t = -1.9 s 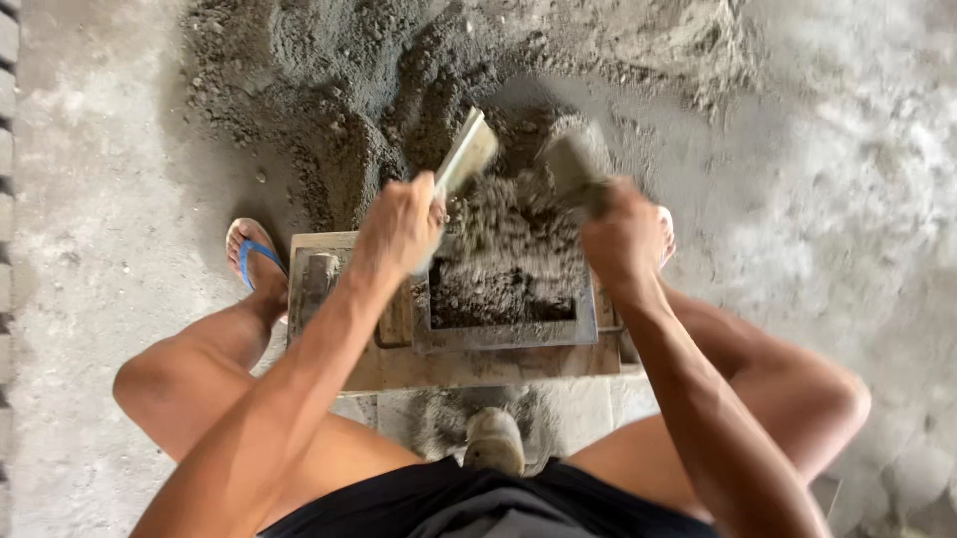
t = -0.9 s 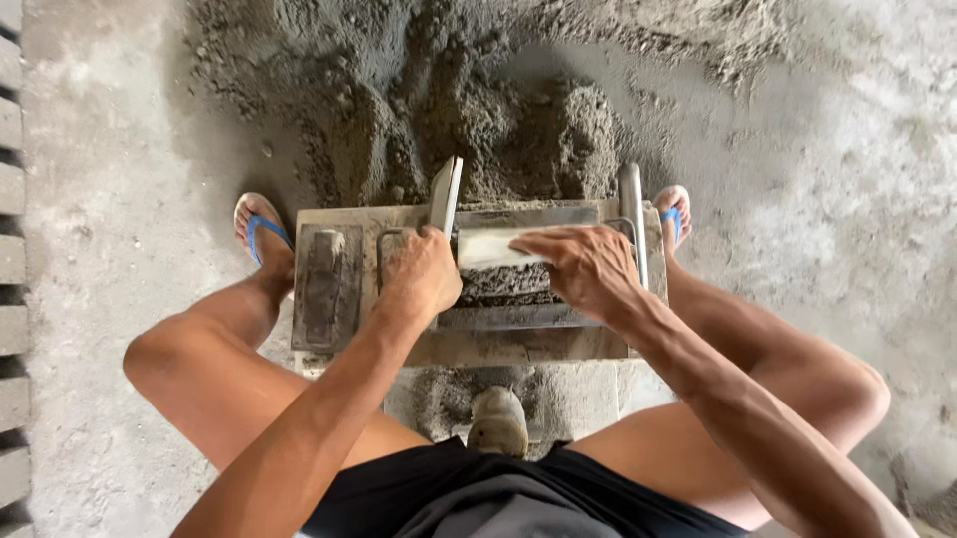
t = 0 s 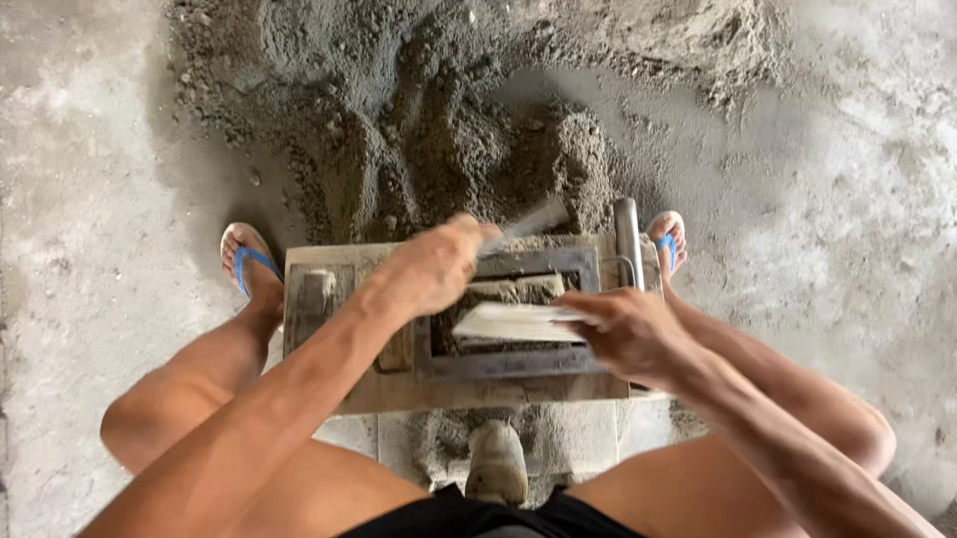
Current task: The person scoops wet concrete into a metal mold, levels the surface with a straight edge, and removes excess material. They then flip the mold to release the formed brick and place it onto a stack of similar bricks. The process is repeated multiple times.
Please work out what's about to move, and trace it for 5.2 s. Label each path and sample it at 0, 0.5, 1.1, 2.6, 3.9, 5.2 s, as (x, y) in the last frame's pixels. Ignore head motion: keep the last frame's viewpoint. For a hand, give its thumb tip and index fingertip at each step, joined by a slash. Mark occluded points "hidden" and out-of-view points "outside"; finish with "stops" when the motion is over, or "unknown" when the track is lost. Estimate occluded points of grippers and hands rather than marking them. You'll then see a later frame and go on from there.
whitish flat scraper plate: (523, 227) (404, 164) (448, 251) (286, 261) (479, 203) (479, 203)
gray flat scraper plate: (516, 321) (475, 233) (491, 292) (530, 182) (548, 201) (548, 201)
steel rod: (628, 251) (628, 251) (628, 251) (628, 251) hidden (640, 300)
tan press plate with block handle: hidden hidden hidden (274, 505) (258, 478) (522, 316)
left hand: (474, 270)/(498, 252) (400, 197)/(391, 178) (442, 334)/(426, 305) (278, 273)/(265, 258) (222, 436)/(223, 430) (566, 349)/(540, 295)
right hand: (579, 329)/(547, 320) (505, 226)/(503, 233) (549, 307)/(512, 305) (521, 196)/(529, 204) (135, 415)/(141, 416) (616, 295)/(634, 290)

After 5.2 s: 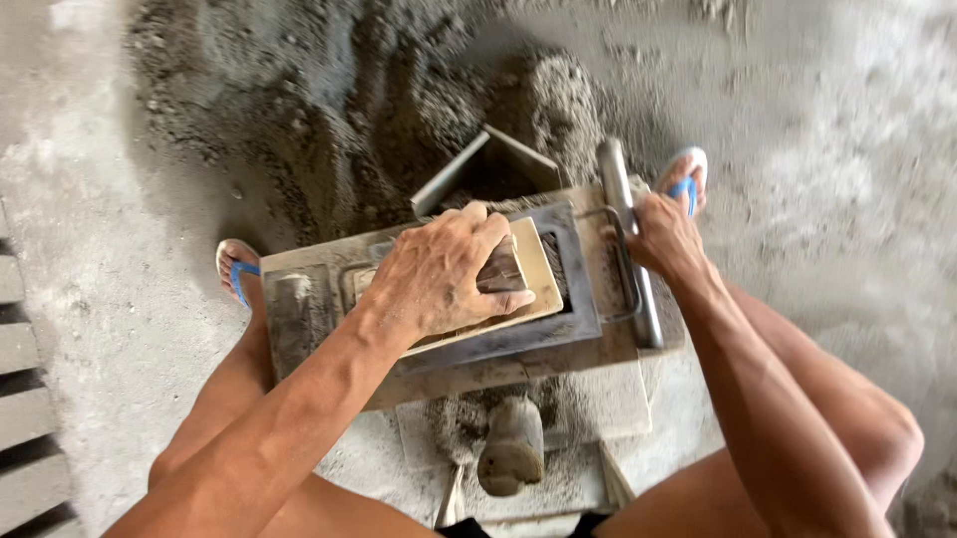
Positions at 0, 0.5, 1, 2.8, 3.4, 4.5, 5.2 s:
steel rod: (630, 244) (665, 223) (541, 332) (516, 362) (599, 345) (582, 259) (582, 259)
tan press plate with block handle: (486, 284) (485, 281) (459, 308) (473, 295) (473, 298) (66, 415) (195, 537)
left hand: (529, 313)/(494, 258) (556, 312)/(523, 262) (467, 346)/(428, 246) (436, 357)/(413, 273) (474, 339)/(443, 252) (192, 385)/(128, 346) (199, 444)/(175, 437)
right hand: (607, 242)/(628, 233) (668, 211)/(661, 230) (487, 322)/(514, 336) (479, 324)/(482, 355) (571, 304)/(565, 347) (199, 382)/(159, 339) (137, 493)/(92, 478)

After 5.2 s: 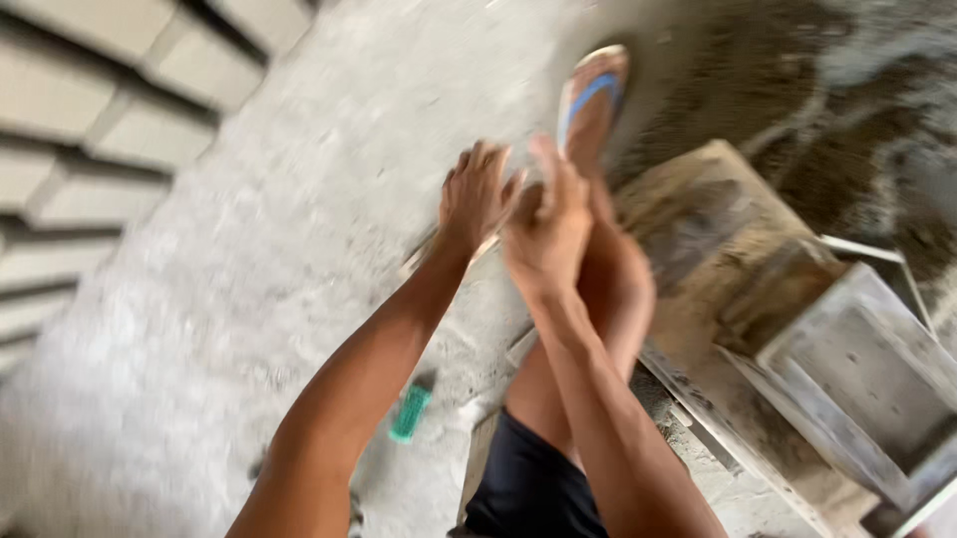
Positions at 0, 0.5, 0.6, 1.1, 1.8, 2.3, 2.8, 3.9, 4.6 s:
tan press plate with block handle: (456, 247) hidden hidden hidden hidden hidden hidden hidden (562, 272)
left hand: (524, 192)/(514, 166) (861, 340)/(884, 291) (840, 339)/(879, 298) outside outside outside outside (850, 304)/(875, 272) (866, 336)/(888, 301)
right hand: (548, 204)/(545, 157) (906, 398)/outside (881, 376)/(936, 354) outside outside outside outside outside (931, 455)/outside

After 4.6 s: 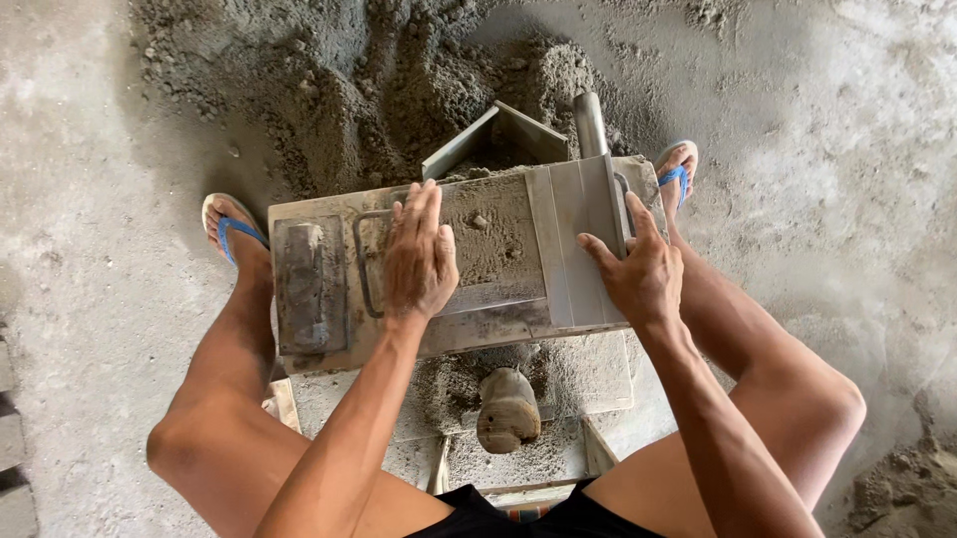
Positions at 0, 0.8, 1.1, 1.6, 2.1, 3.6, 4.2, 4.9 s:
wide sheet-metal scoop trowel: (580, 242) (591, 236) (486, 231) (617, 230) (749, 423) (658, 256) (469, 227) (736, 237)
left hand: (447, 235)/(441, 196) (430, 238)/(433, 196) (355, 235)/(363, 186) (515, 213)/(524, 173) (920, 383)/(891, 363) (374, 219)/(381, 194) (247, 222)/(254, 190) (564, 247)/(565, 200)
right hand: (578, 244)/(627, 198) (579, 239)/(620, 226) (485, 259)/(517, 239) (648, 230)/(682, 212) (755, 430)/(757, 438) (666, 267)/(680, 266) (475, 254)/(498, 216) (754, 256)/(788, 253)

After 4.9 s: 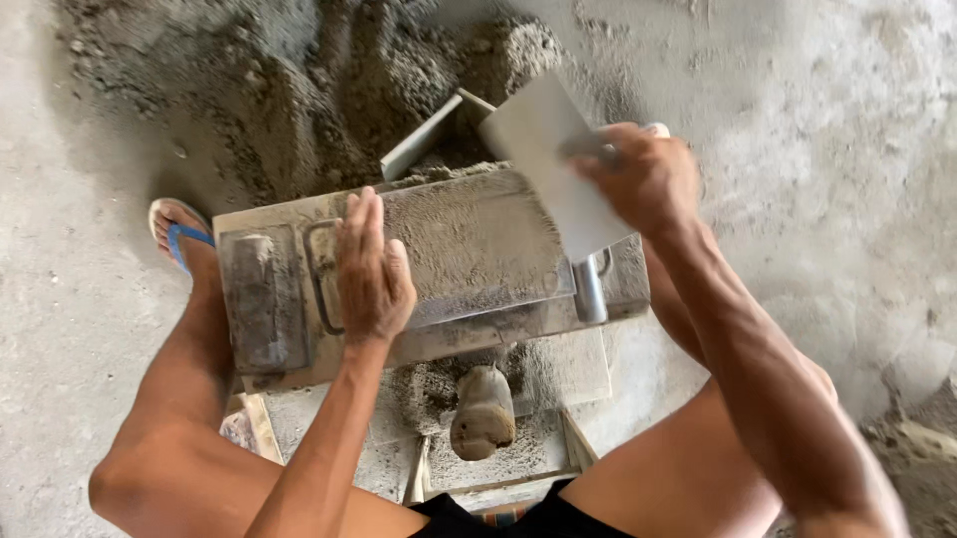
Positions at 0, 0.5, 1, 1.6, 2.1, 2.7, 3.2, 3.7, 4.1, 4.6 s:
steel rod: (586, 284) (586, 284) (586, 284) (586, 284) (586, 284) (586, 284) (422, 209) (411, 212) (465, 280) (352, 289)
dark press plate with block handle: (263, 299) (263, 299) (263, 299) (263, 299) (263, 299) (162, 416) (275, 307) (317, 287) (304, 290) (300, 296)
wide sheet-metal scoop trowel: (558, 164) (485, 206) (797, 208) (767, 310) (777, 325) stops
left hand: (393, 253)/(377, 208) (303, 267)/(288, 225) (745, 221)/(756, 187) (782, 221)/(770, 210) (378, 243)/(382, 230) (187, 392)/(147, 433) (298, 341)/(251, 310) (351, 316)/(309, 282) (355, 301)/(312, 249) (344, 331)/(278, 268)
right hand: (572, 176)/(603, 158) (483, 235)/(509, 216) (836, 269)/(875, 215) (832, 283)/(864, 261) (413, 250)/(420, 250) (291, 334)/(278, 323) (436, 234)/(458, 237) (436, 231)/(451, 236) (491, 291)/(496, 265) (300, 293)/(333, 300)

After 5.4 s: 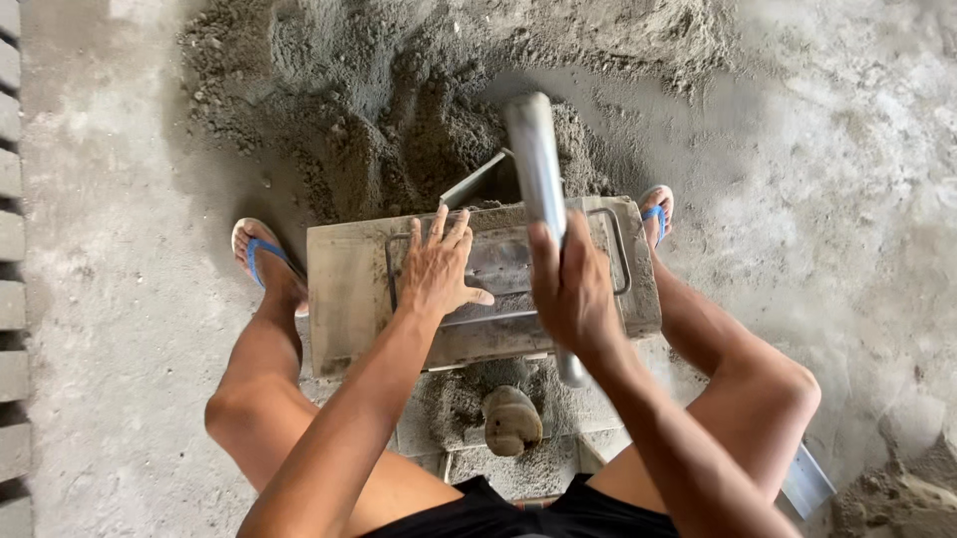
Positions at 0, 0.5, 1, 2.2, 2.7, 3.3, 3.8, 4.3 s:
rectangular metal brick mold: (501, 269) (501, 269) (501, 269) (501, 269) (511, 268) (519, 265) (525, 331) (540, 439)
steel rod: (547, 236) (534, 301) (541, 290) (645, 276) (630, 256) stops
dark press plate with block handle: (501, 263) (505, 257) (503, 259) (509, 260) (511, 268) (521, 267) (524, 334) (540, 450)
left hand: (495, 308)/(469, 238) (496, 308)/(470, 239) (494, 307)/(469, 239) (411, 227)/(389, 233) (403, 241)/(398, 257) (405, 294)/(416, 306) (463, 245)/(445, 264) (426, 399)/(427, 419)
right hand: (539, 233)/(535, 248) (527, 263)/(523, 292) (521, 263)/(522, 297) (627, 248)/(627, 287) (631, 241)/(633, 230) (575, 179)/(565, 189) (646, 358)/(632, 356) (654, 373)/(635, 394)

